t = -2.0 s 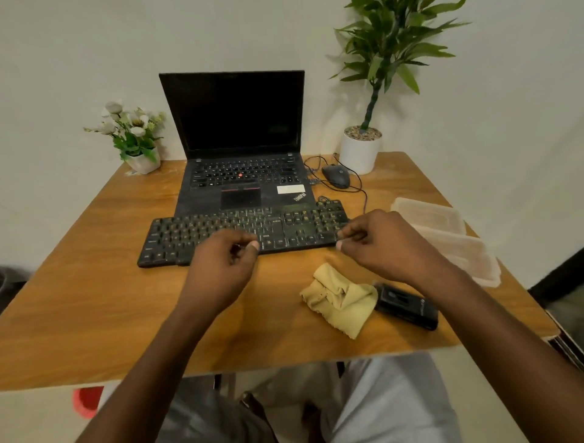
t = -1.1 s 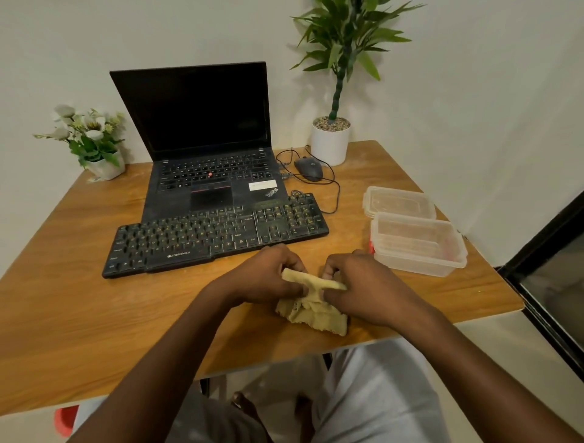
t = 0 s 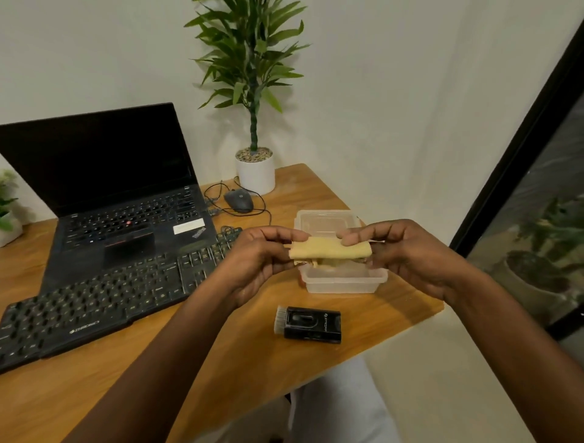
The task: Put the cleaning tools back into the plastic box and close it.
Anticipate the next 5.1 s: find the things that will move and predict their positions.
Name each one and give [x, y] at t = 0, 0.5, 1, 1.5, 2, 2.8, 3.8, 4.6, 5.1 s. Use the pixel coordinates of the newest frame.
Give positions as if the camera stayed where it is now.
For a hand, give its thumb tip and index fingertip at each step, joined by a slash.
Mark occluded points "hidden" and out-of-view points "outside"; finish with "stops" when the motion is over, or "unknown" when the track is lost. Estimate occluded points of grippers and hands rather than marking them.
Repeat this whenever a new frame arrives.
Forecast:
yellow cleaning cloth: [329, 250] [340, 259] [339, 263] stops
black cleaning brush: [309, 324] [309, 324] [309, 324] [309, 324] [303, 322] [335, 292] [341, 248] [339, 257] [339, 258]
left hand: [288, 259]/[304, 243] [319, 259]/[329, 247] [323, 256]/[326, 256] [304, 247]/[312, 239] [291, 347]/[294, 293] [327, 315]/[324, 276] [326, 264]/[324, 229] [328, 265]/[325, 237] [329, 261]/[323, 230]
right hand: [367, 266]/[346, 244] [355, 258]/[347, 249] [350, 252]/[348, 249] [341, 258]/[335, 251] [292, 338]/[303, 320] [319, 283]/[323, 289] [363, 266]/[354, 235] [358, 269]/[352, 242] [361, 265]/[354, 237]

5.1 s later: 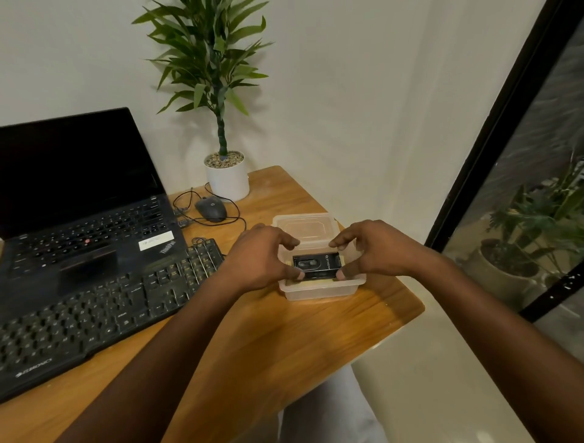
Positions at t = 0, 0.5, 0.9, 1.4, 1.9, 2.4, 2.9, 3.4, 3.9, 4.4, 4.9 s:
black cleaning brush: [317, 266] [317, 266] [317, 266] [317, 266] [317, 266] [317, 266] [317, 266] [317, 266] [317, 266] [307, 250] [313, 237]
clear plastic lid: [306, 228] [306, 227] [304, 222] [312, 226] [318, 255] [317, 260] [319, 264] [319, 265] [317, 264] [308, 248] [317, 235]
clear plastic box with red latches: [320, 277] [320, 277] [320, 277] [320, 277] [320, 277] [320, 277] [320, 277] [318, 284] [317, 283] [306, 262] [316, 243]
left hand: [305, 271]/[298, 238] [273, 231]/[271, 223] [263, 224]/[270, 221] [271, 230]/[265, 220] [280, 262]/[277, 254] [279, 267]/[272, 256] [279, 273]/[270, 261] [278, 275]/[280, 268] [275, 273]/[277, 271] [263, 240]/[273, 234] [287, 213]/[293, 207]
right hand: [339, 272]/[331, 243] [337, 228]/[340, 230] [334, 224]/[338, 224] [350, 222]/[354, 214] [355, 254]/[360, 244] [351, 262]/[360, 248] [351, 269]/[356, 258] [349, 268]/[352, 271] [349, 266]/[357, 276] [350, 256]/[353, 270] [330, 257]/[327, 266]

